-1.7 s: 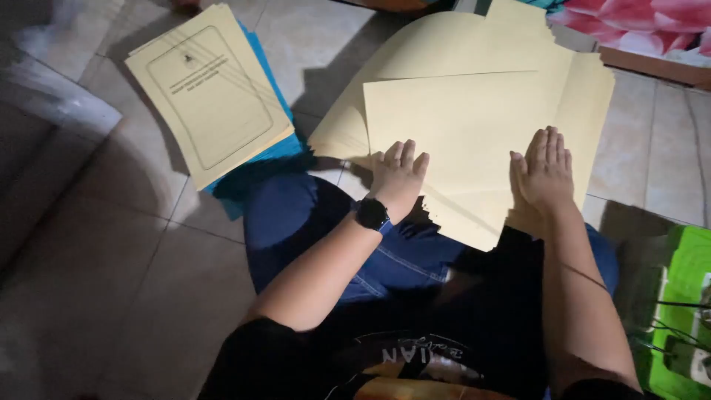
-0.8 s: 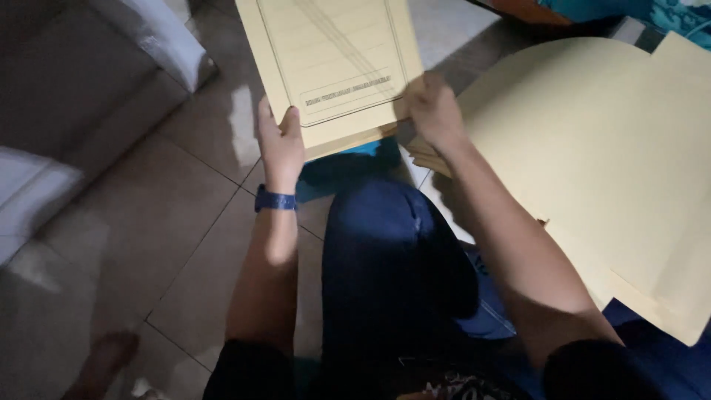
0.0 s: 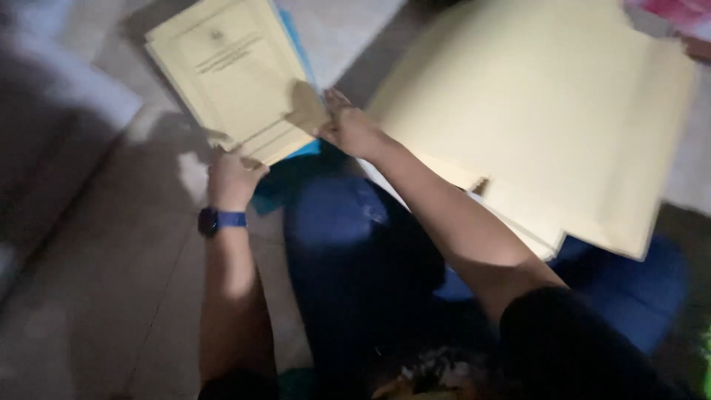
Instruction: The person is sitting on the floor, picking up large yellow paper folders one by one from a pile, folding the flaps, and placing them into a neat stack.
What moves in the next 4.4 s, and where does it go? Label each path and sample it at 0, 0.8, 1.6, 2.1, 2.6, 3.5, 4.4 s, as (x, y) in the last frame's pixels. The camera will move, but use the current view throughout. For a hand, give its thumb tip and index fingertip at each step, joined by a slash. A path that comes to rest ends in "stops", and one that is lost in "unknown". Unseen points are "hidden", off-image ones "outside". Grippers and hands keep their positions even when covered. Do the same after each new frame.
yellow paper folder: (237, 80) (250, 69) stops
yellow paper folder: (528, 111) (533, 117) (535, 110) (536, 93) (518, 90) (503, 86) (571, 110)
left hand: (269, 167)/(249, 158) (506, 214)/(523, 173) (534, 138)/(540, 120) (523, 153)/(558, 143) (510, 167)/(561, 144) (513, 162)/(561, 163) (495, 75)/(494, 72)
right hand: (315, 131)/(321, 91) (528, 230)/(537, 168) (536, 191)/(559, 144) (577, 186)/(597, 155) (567, 159)/(575, 132) (608, 73)/(631, 55) (681, 153)/(687, 141)

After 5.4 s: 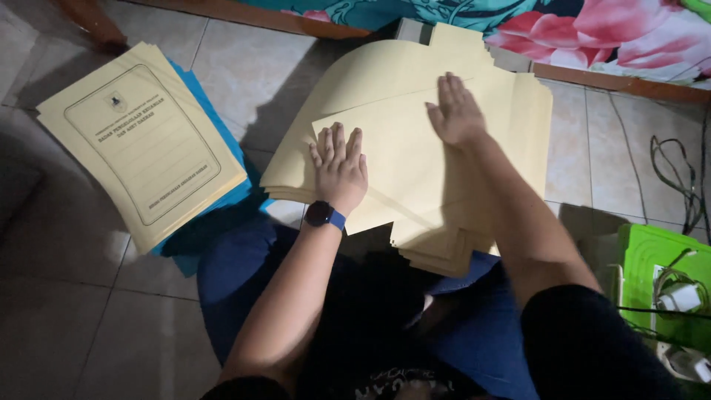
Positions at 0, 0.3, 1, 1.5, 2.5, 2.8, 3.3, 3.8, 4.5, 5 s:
yellow paper folder: (405, 156) (416, 151) (363, 67) (135, 161) (143, 144) stops
yellow paper folder: hidden hidden (450, 173) (450, 173) (417, 140) (435, 134) (439, 140) (425, 135) (417, 119) (397, 125)
left hand: (363, 156)/(360, 131) (371, 164)/(358, 137) (243, 218)/(252, 215) (100, 250)/(64, 250) (395, 213)/(396, 155) (392, 236)/(400, 184) (395, 235)/(403, 171) (401, 181)/(392, 187) (390, 179)/(423, 157) (402, 208)/(439, 194)
right hand: (429, 106)/(444, 80) (465, 172)/(488, 146) (375, 170)/(389, 144) (194, 179)/(195, 155) (410, 245)/(417, 193) (409, 247)/(417, 196) (418, 244)/(426, 201) (441, 207)/(457, 161) (494, 176)/(567, 151) (432, 197)/(441, 165)

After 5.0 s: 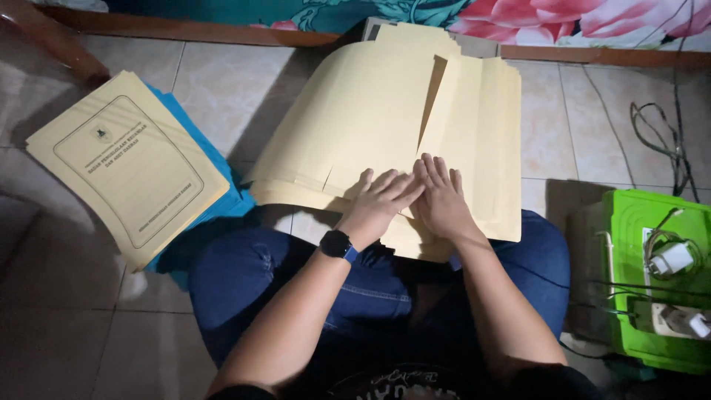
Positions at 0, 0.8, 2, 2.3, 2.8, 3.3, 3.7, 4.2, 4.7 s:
yellow paper folder: (372, 128) (363, 128) (381, 152) (378, 157) (382, 150) (396, 107) (216, 88) (110, 196) (114, 202)
left hand: (386, 208)/(419, 189) (382, 196)/(408, 186) (351, 167)/(336, 143) (347, 166)/(333, 142) (362, 241)/(353, 169) (318, 190)/(327, 170) (123, 196)/(107, 170) (101, 260)/(76, 277) (126, 260)/(120, 265)
right hand: (415, 193)/(421, 162) (508, 89)/(508, 81) (475, 143)/(468, 131) (366, 148)/(362, 114) (441, 163)/(466, 139) (487, 155)/(510, 137) (282, 142)/(275, 112) (186, 196)/(172, 171) (185, 207)/(176, 181)

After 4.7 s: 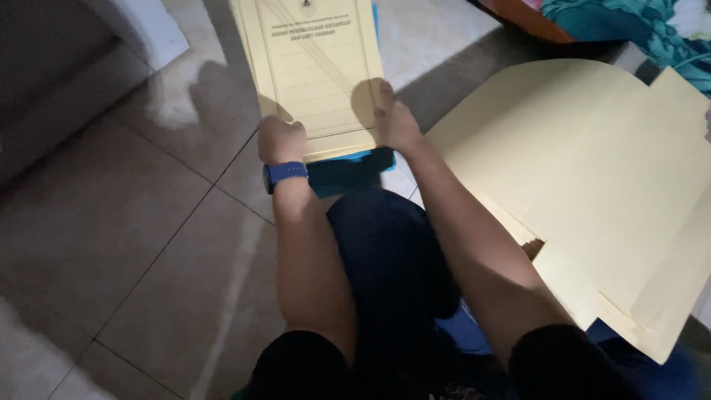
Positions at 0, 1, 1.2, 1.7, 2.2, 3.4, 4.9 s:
yellow paper folder: (317, 64) (324, 49) stops
yellow paper folder: (578, 189) (634, 187) (642, 195) (640, 191) (632, 158) (565, 143) (560, 190)
left hand: (296, 124)/(284, 125) (568, 277)/(595, 231) (577, 275)/(595, 241) (646, 220)/(626, 223) (625, 213)/(681, 218) (620, 228)/(666, 238) (580, 150)/(588, 121)
right hand: (380, 112)/(386, 82) (582, 296)/(618, 236) (610, 305)/(630, 250) (641, 272)/(655, 245) outside (693, 158)/(710, 153) (663, 153)/(710, 133)

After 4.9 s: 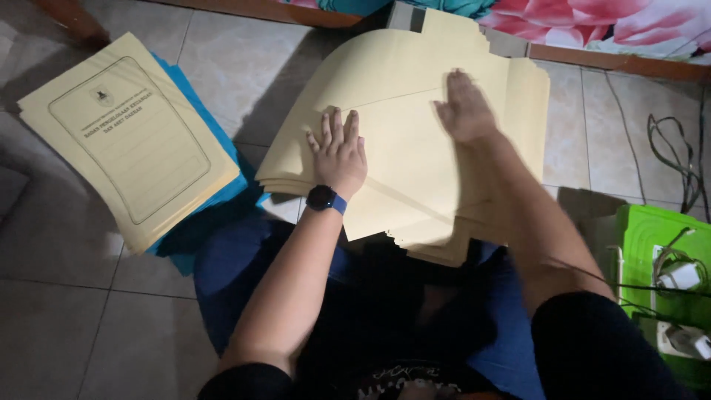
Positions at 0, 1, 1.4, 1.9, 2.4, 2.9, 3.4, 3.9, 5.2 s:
yellow paper folder: (411, 161) (474, 89) (241, 72) (138, 148) (135, 139) stops
yellow paper folder: hidden (422, 150) (422, 150) (422, 150) (422, 150) (425, 135) (429, 147) (429, 145) (425, 135)
left hand: (362, 139)/(353, 112) (337, 191)/(365, 169) (106, 196)/(85, 179) (120, 230)/(100, 238) (143, 177)/(105, 157) (398, 252)/(407, 196) (397, 248)/(411, 194) (395, 244)/(409, 195) (422, 214)/(421, 196)
right hand: (436, 105)/(451, 75) (495, 183)/(546, 169) (278, 146)/(275, 123) (184, 180)/(189, 156) (318, 190)/(313, 150) (418, 258)/(428, 189) (425, 258)/(429, 190) (425, 261)/(433, 189) (437, 228)/(451, 194)

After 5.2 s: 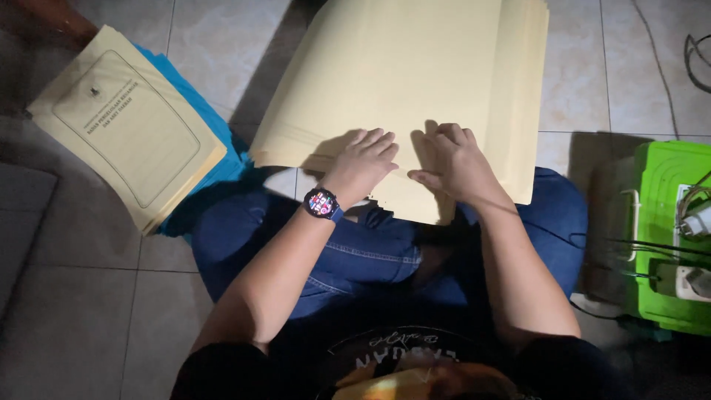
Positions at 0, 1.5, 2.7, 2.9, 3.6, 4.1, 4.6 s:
yellow paper folder: (405, 83) (369, 86) (462, 74) (407, 97) (393, 116) (392, 107) (439, 87)
left hand: (400, 166)/(399, 147) (417, 169)/(439, 147) (302, 96)/(305, 64) (297, 93)/(290, 67) (354, 119)/(347, 91) (375, 169)/(354, 116) (333, 143)/(342, 135)
right hand: (416, 178)/(427, 140) (453, 37)/(467, 5) (541, 109)/(552, 92) (503, 120)/(512, 97) (398, 83)/(404, 45) (457, 111)/(484, 84) (563, 94)/(564, 69)

